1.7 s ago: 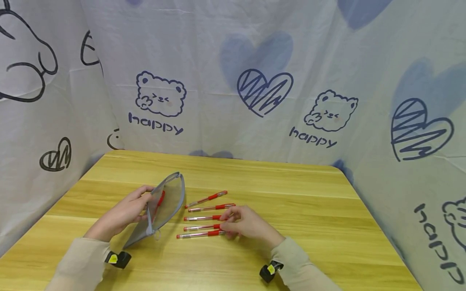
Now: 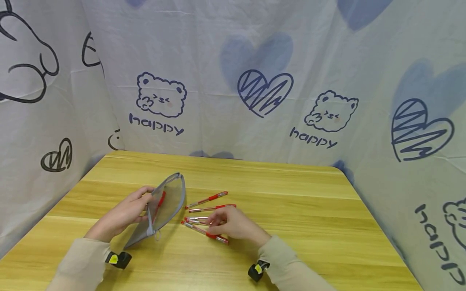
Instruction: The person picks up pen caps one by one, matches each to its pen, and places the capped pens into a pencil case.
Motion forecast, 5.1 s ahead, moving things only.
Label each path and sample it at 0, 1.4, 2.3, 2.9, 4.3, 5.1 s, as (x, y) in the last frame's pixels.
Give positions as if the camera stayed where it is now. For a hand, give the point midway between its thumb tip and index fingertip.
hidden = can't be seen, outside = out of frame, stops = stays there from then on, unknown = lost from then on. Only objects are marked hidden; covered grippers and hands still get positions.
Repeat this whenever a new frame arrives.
red capped gel pen: (205, 233) (197, 238) (196, 238) (200, 227) (201, 204) (191, 199)
right hand: (207, 225) (195, 233) (193, 231) (196, 218) (199, 198) (192, 193)

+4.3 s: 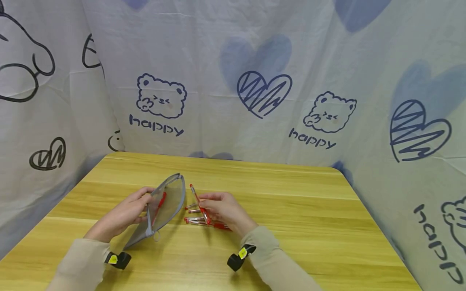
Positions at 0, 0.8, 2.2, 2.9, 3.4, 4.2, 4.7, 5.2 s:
gray mesh pencil case: (159, 210) (159, 210) (159, 213) (160, 212) (160, 211) (166, 221) (166, 217) (162, 214)
red capped gel pen: (200, 205) (191, 199) (183, 198) (176, 205) (169, 213) hidden hidden hidden
left hand: (158, 192) (161, 193) (162, 195) (163, 193) (163, 192) (176, 206) (166, 201) (163, 197)
right hand: (199, 198) (191, 193) (183, 191) (181, 195) (175, 195) (190, 190) (201, 189) (205, 192)

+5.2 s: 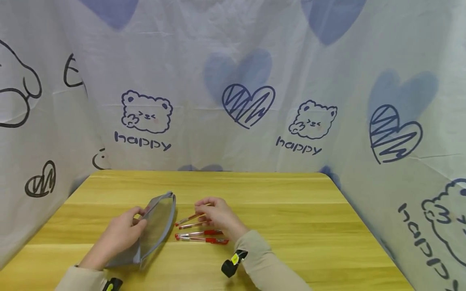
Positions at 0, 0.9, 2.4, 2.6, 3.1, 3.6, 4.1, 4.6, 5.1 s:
red capped gel pen: (202, 239) (202, 239) (202, 243) (202, 244) (204, 247) (205, 249) (204, 237) (203, 226) (193, 220)
right hand: (195, 204) (199, 211) (201, 236) (201, 238) (201, 241) (201, 242) (199, 231) (199, 214) (193, 204)

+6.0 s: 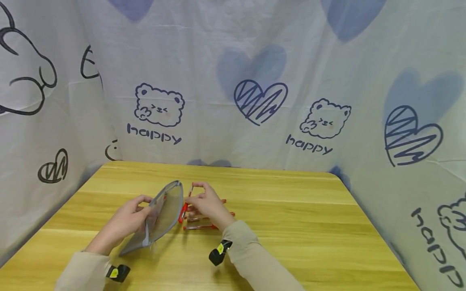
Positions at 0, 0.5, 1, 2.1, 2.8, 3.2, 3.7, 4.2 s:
red capped gel pen: (186, 204) (180, 204) (175, 209) (160, 217) hidden hidden hidden hidden
right hand: (188, 189) (184, 188) (181, 192) (174, 197) (177, 201) (183, 202) (193, 205) (201, 211)

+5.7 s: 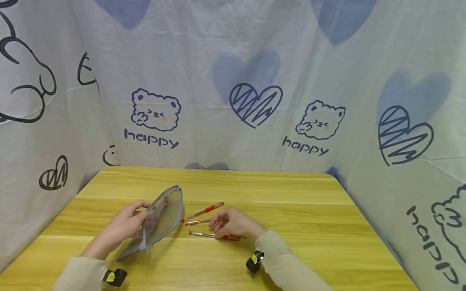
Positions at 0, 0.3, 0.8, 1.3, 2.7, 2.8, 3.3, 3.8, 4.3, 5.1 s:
red capped gel pen: (215, 236) (215, 235) (214, 236) (214, 237) (208, 220) (206, 219) (194, 215) (183, 212) (177, 208) (171, 211)
right hand: (212, 228) (212, 228) (211, 230) (210, 232) (203, 208) (202, 206) (193, 200) (185, 197) (182, 192) (178, 195)

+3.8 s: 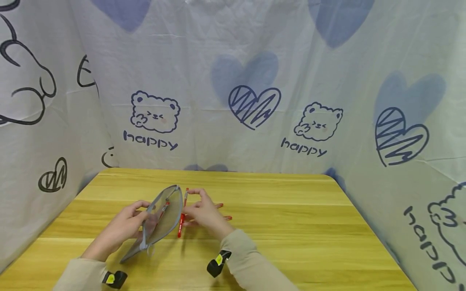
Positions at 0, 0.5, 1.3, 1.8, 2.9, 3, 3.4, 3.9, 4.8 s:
red capped gel pen: (183, 213) (177, 210) (171, 212) (162, 221) stops
right hand: (185, 198) (181, 193) (177, 196) (171, 202) (170, 204) (170, 204) (172, 205) (178, 206) (188, 210)

